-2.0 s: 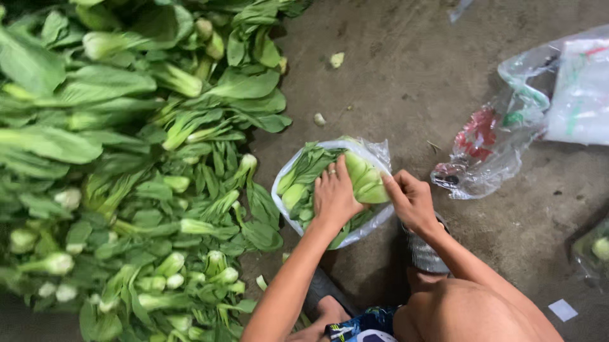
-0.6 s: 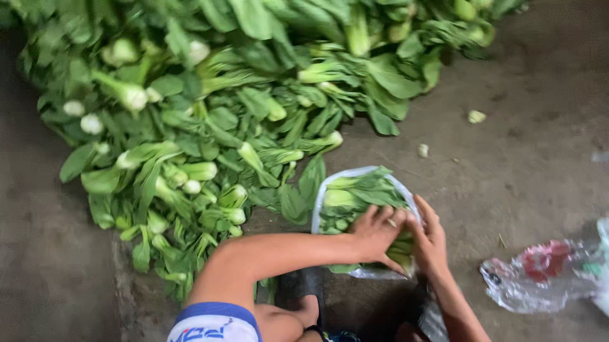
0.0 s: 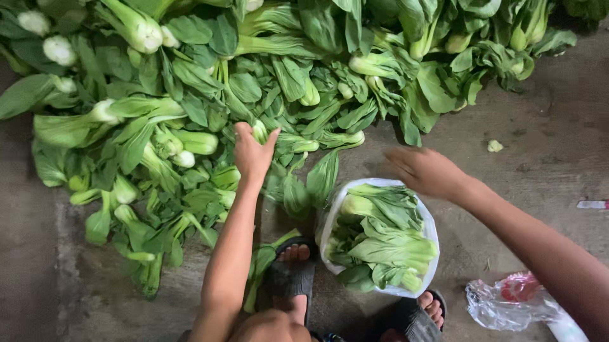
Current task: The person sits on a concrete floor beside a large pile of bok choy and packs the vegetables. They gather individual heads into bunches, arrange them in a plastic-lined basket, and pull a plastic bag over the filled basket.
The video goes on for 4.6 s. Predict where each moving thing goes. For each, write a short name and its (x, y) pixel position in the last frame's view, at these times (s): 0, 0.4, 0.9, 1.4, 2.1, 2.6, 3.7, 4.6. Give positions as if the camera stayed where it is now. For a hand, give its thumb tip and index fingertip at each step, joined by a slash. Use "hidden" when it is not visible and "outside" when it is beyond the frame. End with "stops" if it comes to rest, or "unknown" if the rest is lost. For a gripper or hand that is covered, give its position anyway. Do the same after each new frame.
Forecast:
small bunch of bok choy: (262, 139) (248, 162) (301, 142) (296, 153) (298, 173) (318, 181) (414, 199) (432, 244)
bunch of bok choy: (338, 143) (347, 152) (488, 142) (457, 147) (380, 72) (464, 147) (570, 210) (460, 261)
left hand: (277, 129)/(253, 128) (263, 162)/(251, 145) (305, 148)/(306, 126) (295, 147)/(296, 124) (295, 164)/(288, 128) (322, 186)/(304, 134) (447, 236)/(432, 170) (436, 299)/(441, 207)
right hand: (393, 169)/(386, 154) (362, 166)/(359, 142) (506, 153)/(515, 125) (426, 161)/(439, 118) (362, 87)/(371, 35) (472, 143)/(480, 99) (556, 211)/(590, 193) (443, 301)/(490, 223)

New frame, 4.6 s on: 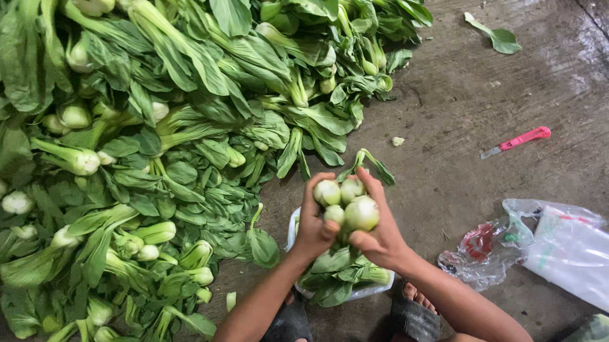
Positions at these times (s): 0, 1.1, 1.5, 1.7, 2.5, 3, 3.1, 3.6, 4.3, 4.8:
plastic bag of bok choy: (338, 266) (338, 266) (338, 266) (350, 263) (351, 246) (352, 236) (351, 239) (347, 237) (338, 223) (321, 218)
small bunch of bok choy: (330, 201) (413, 173) (362, 205) (355, 222) (357, 235) (360, 229) (362, 231) (351, 225) hidden hidden
bunch of bok choy: (358, 206) (427, 181) (372, 203) (361, 219) (364, 231) (368, 225) (370, 225) (357, 220) hidden hidden
left hand: (334, 231)/(331, 176) (423, 231)/(406, 139) (379, 225)/(373, 172) (372, 234)/(357, 194) (373, 247)/(356, 212) (374, 236)/(363, 205) (374, 237)/(368, 205) (354, 194)/(349, 182) (315, 198)/(308, 198) (297, 190)/(292, 182)
right hand: (349, 235)/(360, 170) (445, 198)/(442, 150) (388, 201)/(377, 196) (377, 216)/(370, 210) (376, 201)/(380, 201) (377, 202)/(379, 194) (380, 201)/(378, 196) (380, 206)/(380, 197) (310, 242)/(314, 207) (320, 228)/(311, 207)

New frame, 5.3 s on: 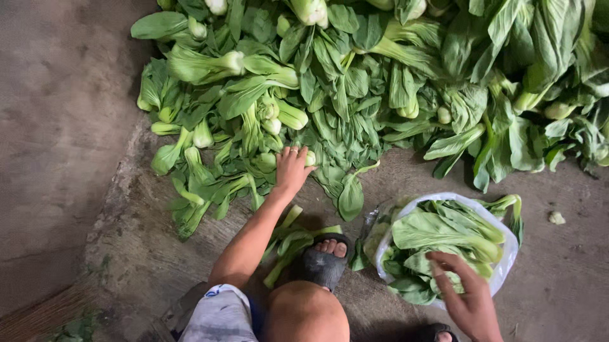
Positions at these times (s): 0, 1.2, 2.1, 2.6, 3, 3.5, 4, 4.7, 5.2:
large bunch of bok choy: (303, 159) (476, 299) (461, 289) (498, 312) (479, 311) (480, 311) (460, 303) (455, 305) (442, 291)
small bunch of bok choy: hidden hidden (332, 182) (324, 189) (292, 182) (320, 202) (280, 195) (338, 225) (448, 292)
left hand: (319, 167)/(307, 143) (335, 217)/(335, 197) (437, 274)/(456, 232) (313, 198)/(302, 188) (307, 189)/(298, 172) (320, 209)/(320, 195) (290, 207)/(277, 178) (341, 247)/(338, 210) (417, 305)/(418, 264)
right hand: (437, 273)/(433, 259) (481, 306)/(476, 264) (451, 293)/(461, 264) (532, 339)/(523, 292) (509, 330)/(484, 269) (506, 322)/(483, 271) (484, 316)/(462, 258) (470, 317)/(459, 261) (439, 324)/(484, 270)

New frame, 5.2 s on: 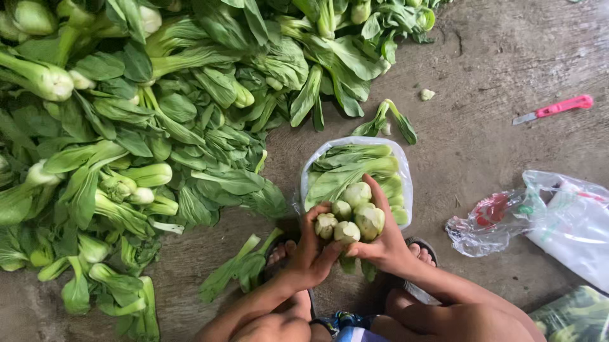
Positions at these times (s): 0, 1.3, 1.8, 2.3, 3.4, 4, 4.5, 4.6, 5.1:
large bunch of bok choy: (352, 217) (373, 208) (383, 202) (368, 202) (337, 218) (340, 223) (340, 228) (337, 228) (334, 210)
small bunch of bok choy: (333, 224) (280, 219) (91, 212) (163, 224) (295, 229) (308, 230) (324, 241) (322, 241) (327, 229)
left hand: (341, 243)/(325, 208) (299, 229)/(312, 200) (111, 189)/(108, 195) (181, 216)/(168, 210) (315, 244)/(301, 198) (328, 260)/(309, 194) (347, 262)/(321, 210) (345, 258)/(316, 206) (349, 252)/(310, 198)
right hand: (349, 253)/(366, 177) (369, 227)/(373, 167) (388, 221)/(380, 161) (364, 229)/(357, 166) (335, 246)/(349, 179) (344, 257)/(352, 181) (376, 232)/(354, 189) (369, 226)/(360, 190) (335, 277)/(363, 172)

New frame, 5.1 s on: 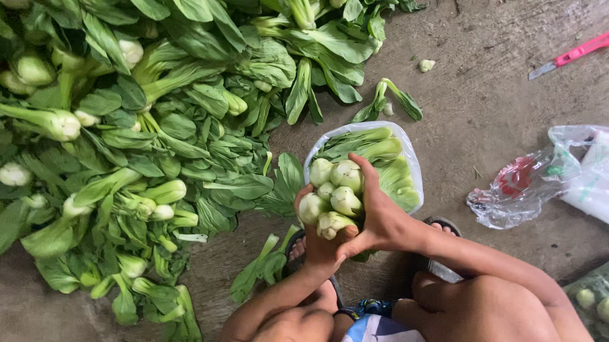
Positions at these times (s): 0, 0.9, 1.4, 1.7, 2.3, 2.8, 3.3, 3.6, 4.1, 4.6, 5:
plastic bag of bok choy: (365, 167) (365, 167) (360, 170) (351, 182) (351, 190) (352, 192) (353, 192) (353, 185) (341, 172) stops
large bunch of bok choy: (333, 196) (405, 187) (343, 204) (339, 207) (346, 221) (346, 224) (351, 222) (352, 213) (329, 202) stops
small bunch of bok choy: (322, 216) (397, 219) (330, 223) (326, 224) (328, 236) (325, 234) hidden hidden hidden hidden hidden
bunch of bok choy heads: hidden hidden hidden hidden (160, 188) (160, 188) (160, 188) (160, 188) (160, 188) (160, 188) (146, 200)
left hand: (352, 236)/(310, 188) (319, 203)/(315, 195) (324, 227)/(325, 221) (321, 249)/(326, 237) (336, 253)/(332, 239) (330, 247)/(319, 228) (299, 180)/(298, 177) (305, 170)/(308, 161) (198, 174)/(193, 171) (131, 170)/(133, 199) (124, 200)/(125, 211)
right hand: (342, 262)/(356, 153) (392, 227)/(392, 137) (339, 232)/(315, 179) (334, 239)/(313, 183) (338, 245)/(310, 212) (340, 239)/(311, 209) (315, 230)/(309, 207) (316, 224)/(309, 205) (321, 203)/(307, 183) (196, 183)/(202, 166) (158, 205)/(167, 189)

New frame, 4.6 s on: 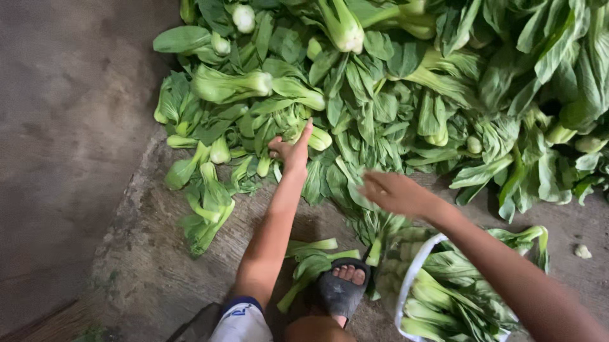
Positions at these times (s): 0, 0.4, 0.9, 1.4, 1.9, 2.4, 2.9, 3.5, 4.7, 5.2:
bunch of bok choy heads: (314, 137) (290, 147) (345, 228) (386, 250) (363, 247) (319, 280) (354, 257) (379, 255) (341, 246) (334, 259)
left hand: (310, 122)/(277, 135) (288, 138)/(270, 140) (302, 234)/(290, 217) (285, 218)/(292, 204) (339, 239)/(344, 219) (288, 251)/(293, 230) (340, 240)/(343, 230) (288, 231)/(318, 214) (326, 268)/(326, 224) (316, 288)/(318, 244)
right hand: (361, 190)/(365, 175) (297, 162)/(312, 156) (356, 227)/(365, 215) (373, 247)/(381, 218) (351, 255)/(362, 231) (317, 300)/(314, 271) (357, 251)/(348, 236) (397, 248)/(388, 232) (330, 260)/(368, 222) (355, 277)/(362, 233)

